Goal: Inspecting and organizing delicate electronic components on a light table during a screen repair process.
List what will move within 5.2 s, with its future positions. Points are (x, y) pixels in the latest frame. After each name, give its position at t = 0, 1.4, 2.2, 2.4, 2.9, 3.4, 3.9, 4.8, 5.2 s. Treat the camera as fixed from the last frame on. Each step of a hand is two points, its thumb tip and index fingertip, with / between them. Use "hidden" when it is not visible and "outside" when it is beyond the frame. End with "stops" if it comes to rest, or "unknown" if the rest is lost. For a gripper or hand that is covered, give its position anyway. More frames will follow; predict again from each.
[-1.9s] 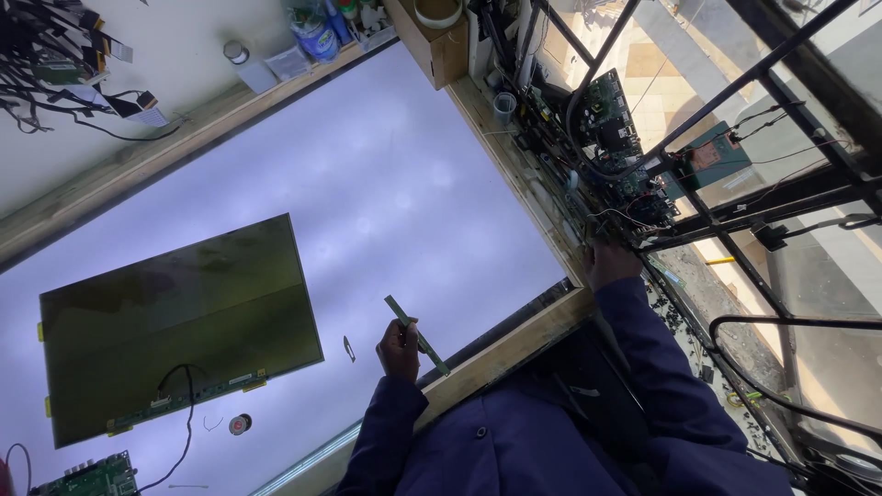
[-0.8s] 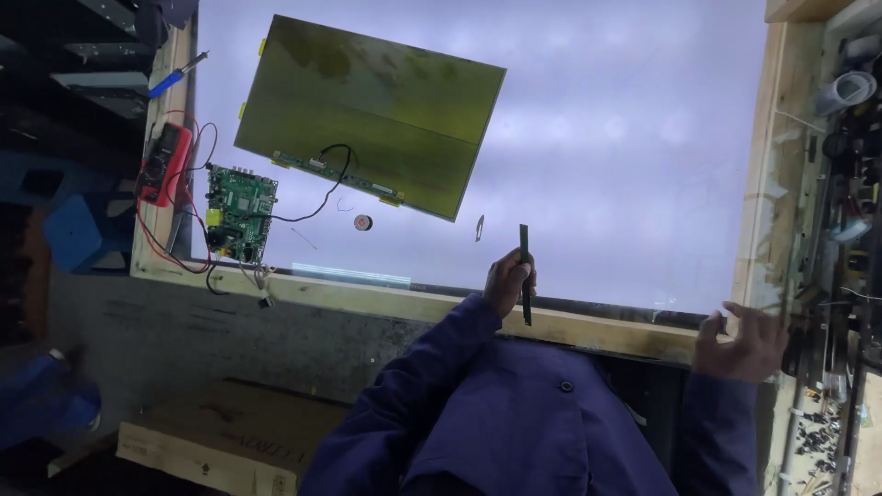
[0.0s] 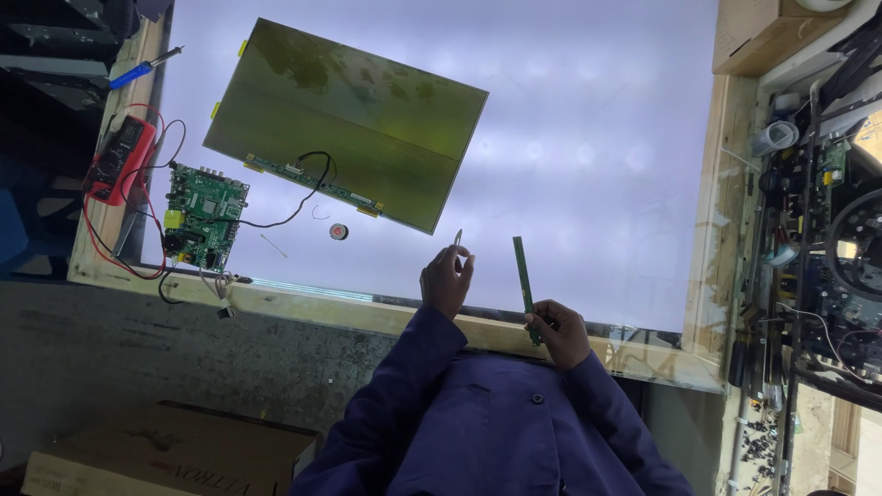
small metal tweezers: (458, 244) (459, 247) (579, 260) (573, 265) (709, 244) (731, 221) hidden hidden hidden
left hand: (470, 257)/(466, 256) (463, 251)/(457, 252) (587, 262)/(582, 263) (585, 268)/(579, 267) (530, 262)/(528, 261) (515, 256)/(517, 258) (514, 259)/(517, 261) (519, 259)/(521, 262) (521, 256)/(521, 262)
right hand: (525, 315)/(525, 316) (732, 281)/(742, 274) (578, 285)/(576, 278) (569, 285)/(571, 284) (712, 245)/(703, 247) (736, 220)/(726, 220) (732, 230)/(722, 229) (761, 248)/(749, 247) (741, 255)/(740, 250)

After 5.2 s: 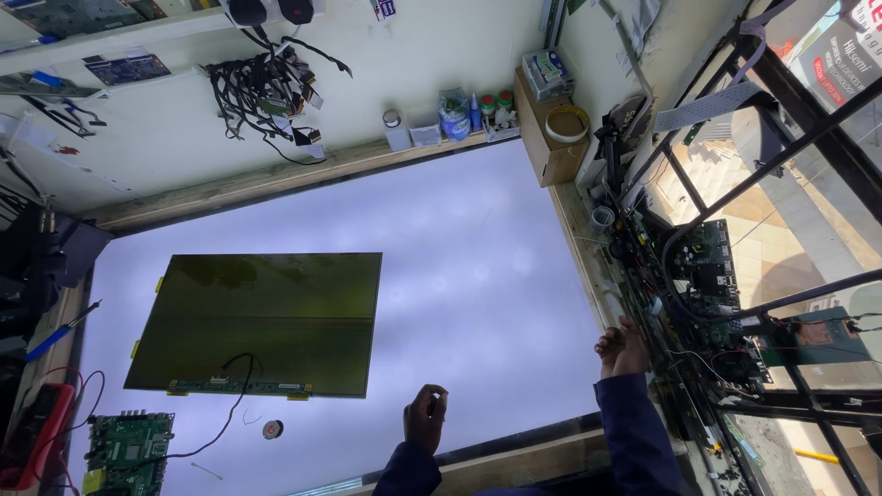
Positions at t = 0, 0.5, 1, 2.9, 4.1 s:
small clear plastic bag: hidden hidden hidden (303, 248) (480, 413)
left hand: (444, 395)/(446, 400) (443, 398)/(445, 402) (428, 379)/(415, 350) (423, 380)/(428, 381) (466, 432)/(472, 432)
right hand: (620, 326)/(617, 322) (529, 347)/(527, 355) (499, 327)/(499, 341) (317, 238)/(327, 240) (477, 431)/(478, 434)

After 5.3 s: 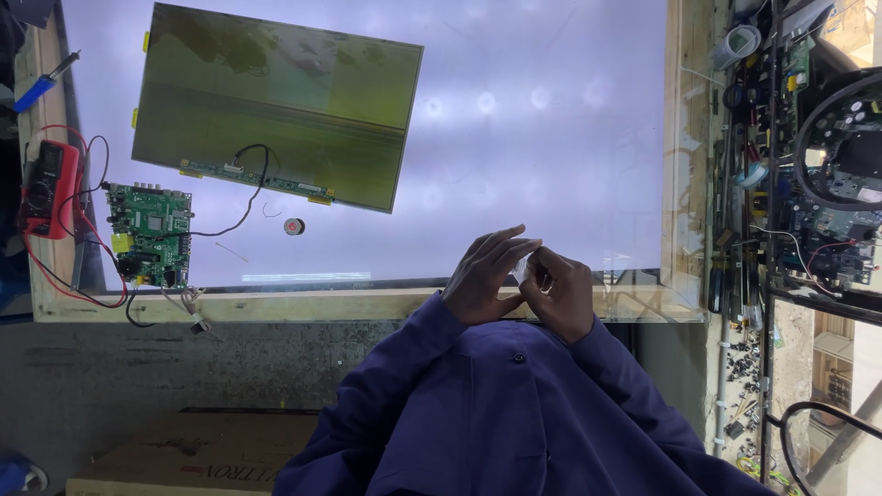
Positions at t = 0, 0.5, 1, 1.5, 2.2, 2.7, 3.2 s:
small clear plastic bag: (524, 267) (510, 257) (518, 243) (511, 248) (514, 255) (583, 213) (586, 207)
bunch of small yellow flex chips: hidden (511, 255) (514, 244) (503, 248) (492, 251) (489, 244) (508, 223)
left hand: (526, 292)/(539, 240) (516, 271)/(509, 233) (493, 244)/(496, 218) (491, 242)/(500, 224) (496, 231)/(509, 230) (476, 218)/(513, 210) (480, 202)/(508, 187)
right hand: (531, 275)/(531, 278) (530, 276)/(537, 230) (518, 270)/(540, 225) (504, 268)/(524, 230) (505, 276)/(522, 239) (593, 222)/(594, 204) (610, 237)/(625, 214)

